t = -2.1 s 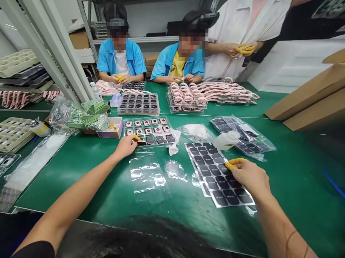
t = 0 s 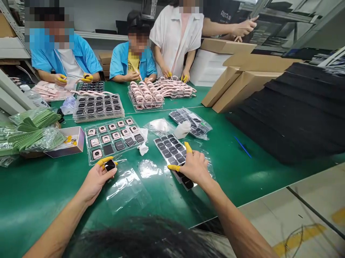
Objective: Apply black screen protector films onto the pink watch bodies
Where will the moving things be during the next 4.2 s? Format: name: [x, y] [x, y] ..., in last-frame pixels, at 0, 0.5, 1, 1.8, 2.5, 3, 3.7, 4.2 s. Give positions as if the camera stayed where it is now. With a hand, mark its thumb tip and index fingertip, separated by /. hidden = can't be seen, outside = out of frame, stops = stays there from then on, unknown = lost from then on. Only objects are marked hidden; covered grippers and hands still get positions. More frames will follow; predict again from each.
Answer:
pink watch body: [109, 166] [108, 166] [112, 167] [115, 171] [118, 173] [118, 174] [122, 175] [121, 174]
clear sheet of black films: [176, 158] [180, 161] [184, 159] [126, 196] [126, 196] [126, 196] [122, 200] [116, 198]
white wiping cloth: [143, 149] [143, 149] [143, 149] [144, 150] [119, 162] [117, 167] [148, 153] [148, 153]
left hand: [118, 168]/[113, 159] [117, 168]/[113, 158] [119, 175]/[115, 162] [122, 180]/[118, 166] [122, 183]/[121, 168] [121, 183]/[121, 168] [126, 185]/[126, 170] [127, 184]/[124, 169]
right hand: [169, 164]/[184, 151] [184, 155]/[187, 148] [194, 150]/[191, 146] [141, 153]/[141, 150] [122, 167]/[117, 169] [126, 163]/[122, 164] [144, 206]/[134, 191] [137, 187]/[130, 193]

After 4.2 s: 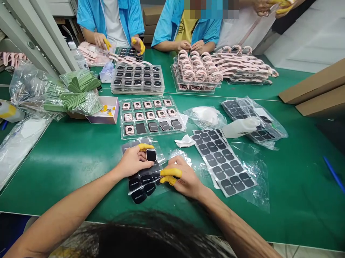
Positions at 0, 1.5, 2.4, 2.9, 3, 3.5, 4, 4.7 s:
pink watch body: [151, 155] [153, 156] [141, 127] stops
pink watch body: [129, 130] [129, 130] [139, 146] [146, 156] stops
white wiping cloth: [184, 141] [184, 141] [184, 141] [184, 141] [184, 141] [183, 141] [156, 148] [184, 140]
black screen protector film: hidden [153, 156] [141, 127] stops
left hand: [155, 165]/[153, 149] [154, 166]/[155, 154] [137, 136]/[133, 137] [146, 161]/[143, 155] [152, 166]/[146, 154] [152, 163]/[148, 149] stops
right hand: [165, 172]/[158, 176] [151, 154]/[158, 147] [145, 123]/[143, 121] [147, 152]/[149, 146] [145, 153]/[147, 150] [182, 148]/[183, 144] [149, 150]/[148, 152] [158, 200]/[147, 181]

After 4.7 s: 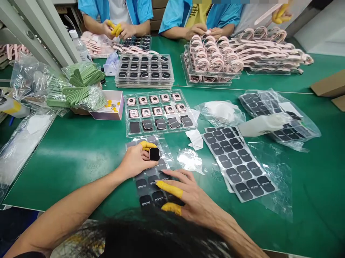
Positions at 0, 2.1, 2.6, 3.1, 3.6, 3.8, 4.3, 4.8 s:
pink watch body: [154, 154] [153, 154] [155, 155] [155, 154] [155, 155] [154, 154] [154, 155] [147, 145]
black screen protector film: hidden [199, 227] [154, 155] [155, 155] [155, 155] [154, 154] [155, 155] [147, 145]
left hand: [158, 164]/[156, 149] [158, 164]/[156, 150] [157, 165]/[157, 151] [157, 164]/[157, 153] [155, 164]/[157, 152] [156, 165]/[157, 153] [155, 165]/[157, 151] [154, 152]/[148, 138]
right hand: [164, 201]/[154, 182] [184, 203]/[185, 206] [154, 153]/[161, 153] [153, 151]/[160, 152] [153, 151]/[161, 153] [153, 152]/[160, 153] [152, 153]/[161, 146] [159, 152]/[158, 148]

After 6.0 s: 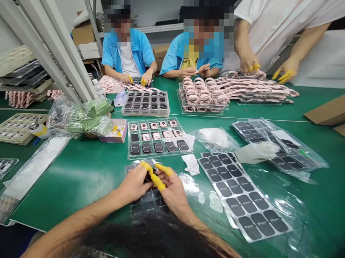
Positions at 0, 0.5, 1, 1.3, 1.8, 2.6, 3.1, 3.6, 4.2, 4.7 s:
white wiping cloth: [191, 164] [191, 164] [190, 161] [157, 175] [162, 168] [185, 169] stops
left hand: [147, 177]/[147, 175] [153, 187]/[154, 177] [154, 182]/[148, 167] [153, 184]/[149, 169] [153, 184]/[149, 169] [153, 183]/[148, 170] [154, 184]/[149, 170] [154, 185]/[150, 171] [156, 187]/[154, 170] [156, 186]/[154, 171]
right hand: [152, 178]/[153, 168] [160, 179]/[150, 175] [196, 167]/[193, 163] [164, 174]/[161, 172] [159, 170]/[157, 171] [151, 232]/[143, 208] [145, 207]/[137, 207] unknown

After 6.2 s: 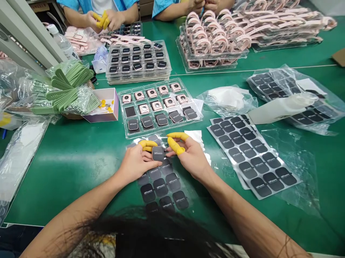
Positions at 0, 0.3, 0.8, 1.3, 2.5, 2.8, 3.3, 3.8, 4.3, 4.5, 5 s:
pink watch body: [158, 153] [158, 155] [158, 155] [155, 153] [155, 153] [155, 153] [154, 150] [153, 150] [156, 156] [152, 149] hidden
black screen protector film: [158, 153] [158, 155] [158, 155] [155, 153] [155, 153] [155, 153] [153, 152] [153, 150] [156, 156] [152, 149] hidden
left hand: [163, 165]/[156, 148] [161, 167]/[156, 151] [161, 167]/[156, 151] [162, 163]/[149, 152] [160, 162]/[152, 154] [160, 162]/[152, 153] [159, 163]/[150, 149] [162, 163]/[150, 148] [163, 167]/[153, 153] [163, 160]/[151, 144] [137, 110]/[131, 100]
right hand: [161, 144]/[162, 139] [155, 149]/[159, 151] [157, 150]/[159, 152] [158, 155]/[160, 151] [158, 153]/[161, 152] [158, 153]/[161, 152] [159, 157]/[161, 159] [161, 155]/[164, 146] [158, 146]/[165, 135] [166, 143]/[163, 139] [157, 152]/[154, 153]

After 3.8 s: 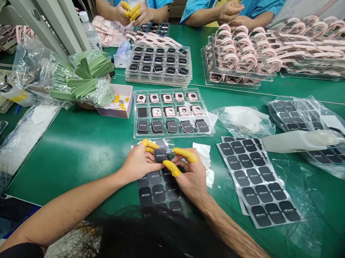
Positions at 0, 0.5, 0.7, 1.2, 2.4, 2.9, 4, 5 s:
pink watch body: [160, 155] [162, 161] [160, 154] hidden [142, 111] stops
pink watch body: [156, 112] [156, 112] [156, 112] [156, 112] [165, 172] [161, 160] [161, 160] [159, 155]
black screen protector film: [160, 155] [162, 161] [160, 154] hidden [142, 111] stops
left hand: [166, 169]/[156, 151] [166, 173]/[158, 157] [169, 167]/[157, 148] [150, 111]/[146, 100] [175, 168]/[169, 165] [168, 175]/[163, 154] [163, 172]/[163, 154] [162, 163]/[156, 147]
right hand: [166, 161]/[171, 153] [165, 151]/[173, 141] [173, 150]/[170, 145] [162, 157]/[158, 157] [177, 175]/[172, 177] [198, 155]/[194, 154] [196, 152]/[202, 146] outside/[344, 131]

